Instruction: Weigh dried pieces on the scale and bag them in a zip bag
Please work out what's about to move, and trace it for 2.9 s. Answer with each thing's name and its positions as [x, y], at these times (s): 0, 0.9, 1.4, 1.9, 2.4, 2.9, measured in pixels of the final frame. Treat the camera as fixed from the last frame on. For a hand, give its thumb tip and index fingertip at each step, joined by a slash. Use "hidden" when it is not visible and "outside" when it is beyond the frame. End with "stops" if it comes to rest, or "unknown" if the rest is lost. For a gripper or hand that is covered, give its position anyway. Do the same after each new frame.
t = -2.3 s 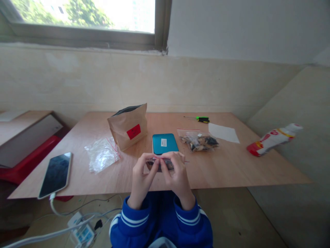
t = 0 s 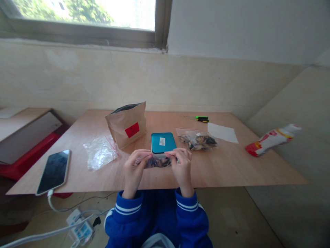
clear zip bag of dried pieces: [157, 161] [156, 163] [171, 151] [201, 137] [196, 138] [189, 139]
left hand: [150, 156]/[151, 155] [137, 151]/[145, 153] [132, 148]/[144, 144] [128, 152]/[136, 151] [119, 150]/[128, 149] [122, 109]/[120, 99]
right hand: [168, 152]/[166, 156] [176, 153]/[174, 157] [180, 148]/[184, 143] [212, 127]/[222, 124] [204, 132]/[204, 129] [194, 119]/[183, 114]

